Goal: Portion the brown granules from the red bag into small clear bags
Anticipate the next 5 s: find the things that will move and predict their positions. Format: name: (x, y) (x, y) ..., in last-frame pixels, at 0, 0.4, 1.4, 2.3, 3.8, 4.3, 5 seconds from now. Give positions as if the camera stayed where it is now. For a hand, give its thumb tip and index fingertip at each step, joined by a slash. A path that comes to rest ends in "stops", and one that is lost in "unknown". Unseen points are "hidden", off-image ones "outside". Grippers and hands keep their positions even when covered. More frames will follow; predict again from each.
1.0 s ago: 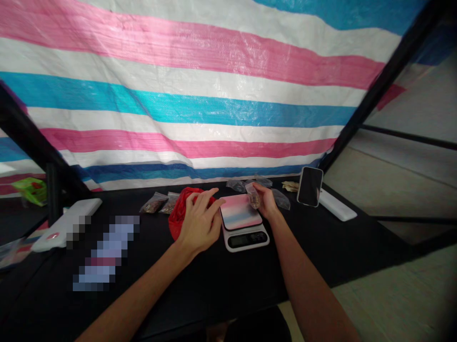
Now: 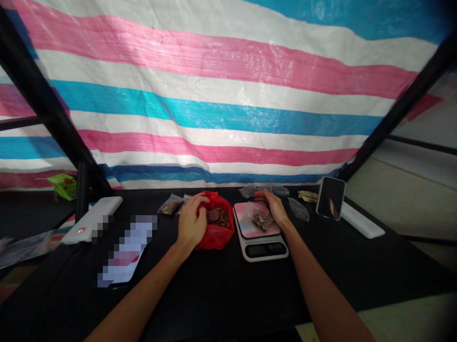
small clear zip bag: (260, 219) (260, 219) (256, 212) (237, 209) (254, 220) (254, 217) (231, 207)
left hand: (201, 207)/(210, 203) (204, 210)/(213, 206) (197, 205)/(205, 204) (221, 239)/(224, 203) (193, 202)/(198, 202) (189, 199)/(195, 199) (193, 199)/(199, 200)
right hand: (264, 188)/(257, 195) (267, 188)/(257, 196) (252, 218)/(251, 206) (238, 211)/(229, 206) (258, 224)/(247, 201) (259, 229)/(246, 205) (232, 212)/(229, 205)

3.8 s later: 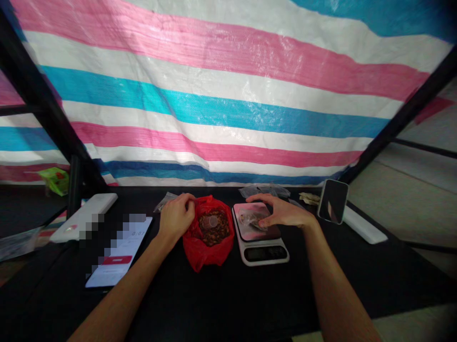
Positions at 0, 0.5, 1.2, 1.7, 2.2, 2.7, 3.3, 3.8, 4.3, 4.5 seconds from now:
small clear zip bag: (254, 221) (254, 219) (231, 208) (203, 214) (199, 207) (196, 206) (205, 209) (202, 207) (210, 212) (222, 212)
small clear plastic cup: (211, 221) (211, 221) (211, 221) (214, 220) (217, 218) (211, 219) (215, 203) (217, 202) (216, 209) (215, 211)
left hand: (190, 201)/(196, 201) (187, 198)/(192, 198) (191, 198)/(197, 199) (203, 194)/(206, 197) (199, 211)/(198, 203) (203, 210)/(200, 203) (210, 213)/(211, 195) (211, 208)/(206, 191) (215, 210)/(211, 192) (209, 206)/(205, 190)
right hand: (258, 226)/(247, 202) (259, 231)/(246, 206) (231, 213)/(228, 205) (209, 223)/(210, 213) (225, 224)/(215, 216) (218, 226)/(208, 213) (221, 208)/(213, 197) (224, 207)/(216, 198) (208, 230)/(207, 204) (223, 220)/(217, 203)

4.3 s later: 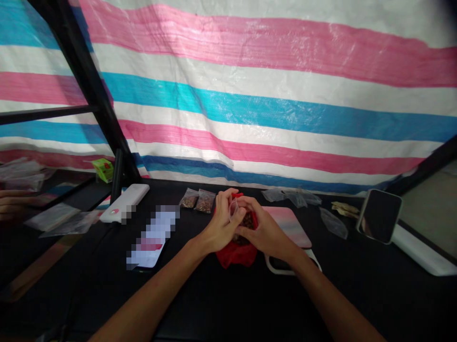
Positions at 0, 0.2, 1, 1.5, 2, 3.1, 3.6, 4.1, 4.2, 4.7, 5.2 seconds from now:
small clear zip bag: (235, 211) (248, 213) (283, 223) (283, 223) (282, 219) (241, 214) stops
small clear plastic cup: (242, 208) (241, 210) (238, 219) stops
left hand: (242, 209)/(238, 191) (237, 205)/(232, 188) (215, 192)/(220, 187) (213, 191)/(219, 188) (216, 193)/(221, 190) (235, 199)/(237, 206) (234, 202)/(237, 207) (239, 205)/(243, 207) (240, 206)/(243, 208) (240, 205)/(244, 208) (238, 203)/(241, 205)
right hand: (234, 228)/(234, 202) (250, 220)/(244, 203) (284, 196)/(285, 203) (281, 207)/(278, 202) (278, 231)/(277, 211) (245, 206)/(244, 209) (247, 204)/(249, 208) (247, 205)/(247, 207) (248, 205)/(247, 207) (245, 206)/(241, 208) (248, 205)/(250, 207)

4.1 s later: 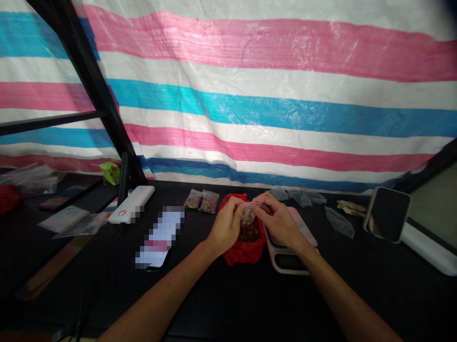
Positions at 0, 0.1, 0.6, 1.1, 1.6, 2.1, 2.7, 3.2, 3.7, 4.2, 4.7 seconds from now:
small clear zip bag: (247, 218) (248, 218) (247, 218) (247, 217) (249, 218) (248, 219) (248, 216) (198, 198) (198, 202) (198, 207) (198, 213)
small clear zip bag: (278, 194) (278, 194) (278, 194) (278, 194) (278, 194) (278, 194) (278, 194) (278, 194) (278, 194) (276, 193) (235, 206)
left hand: (243, 206)/(247, 208) (244, 206)/(247, 208) (244, 206)/(248, 209) (242, 204)/(245, 206) (245, 205)/(246, 207) (247, 207)/(246, 211) (246, 203)/(244, 205) (203, 184)/(197, 180) (210, 190)/(209, 188) (214, 191)/(218, 190) (244, 211)/(240, 190)
right hand: (252, 205)/(251, 207) (252, 205)/(251, 207) (249, 207)/(246, 209) (252, 206)/(254, 208) (252, 205)/(250, 207) (250, 208)/(247, 207) (254, 204)/(255, 210) (288, 188)/(281, 180) (286, 192)/(277, 197) (284, 190)/(275, 192) (252, 211)/(237, 208)

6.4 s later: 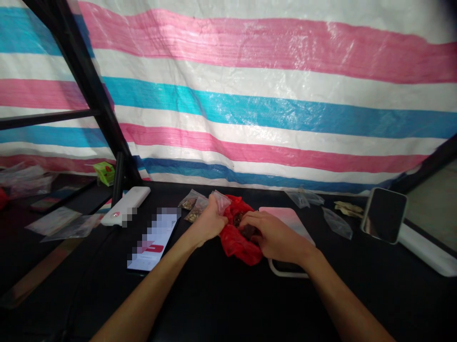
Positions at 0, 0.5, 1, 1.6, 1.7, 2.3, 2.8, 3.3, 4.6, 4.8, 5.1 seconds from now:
small clear zip bag: (221, 201) (224, 208) (225, 204) (226, 200) (228, 202) (229, 210) (230, 210) (219, 196) (218, 204) stops
small clear plastic cup: (247, 231) (247, 228) (240, 224) (245, 205) (247, 202) (242, 208) (242, 207) (248, 207) (241, 223) stops
left hand: (225, 222)/(224, 207) (236, 226)/(226, 212) unknown
right hand: (259, 239)/(243, 237) (252, 234)/(243, 229) (243, 229)/(232, 220) (247, 209)/(246, 201) (248, 209)/(246, 199) (247, 213)/(241, 204) (252, 210)/(240, 199) (253, 207)/(247, 202) (248, 224)/(238, 216) (249, 224)/(239, 216) (246, 231)/(232, 228)

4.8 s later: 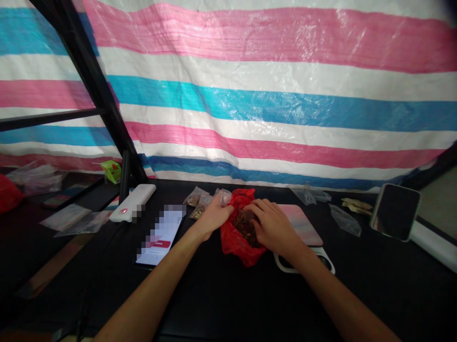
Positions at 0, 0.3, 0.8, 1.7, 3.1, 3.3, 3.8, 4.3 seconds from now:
small clear zip bag: (224, 198) (223, 198) (223, 194) (236, 208) (223, 199) (222, 199) (227, 199) (236, 208)
small clear plastic cup: (247, 219) (246, 221) (245, 224) (248, 200) (246, 224) (246, 224) (248, 206) (245, 203)
left hand: (234, 210)/(236, 201) (233, 209)/(233, 201) (232, 202)/(228, 194) (249, 210)/(243, 207) (234, 211)/(235, 207) (233, 210)/(234, 204) (231, 202)/(230, 203) (241, 212)/(238, 210)
right hand: (254, 220)/(244, 212) (251, 227)/(237, 225) (249, 228)/(236, 221) (258, 207)/(249, 192) (258, 228)/(237, 223) (257, 229)/(239, 224) (253, 212)/(246, 203) (256, 209)/(242, 200)

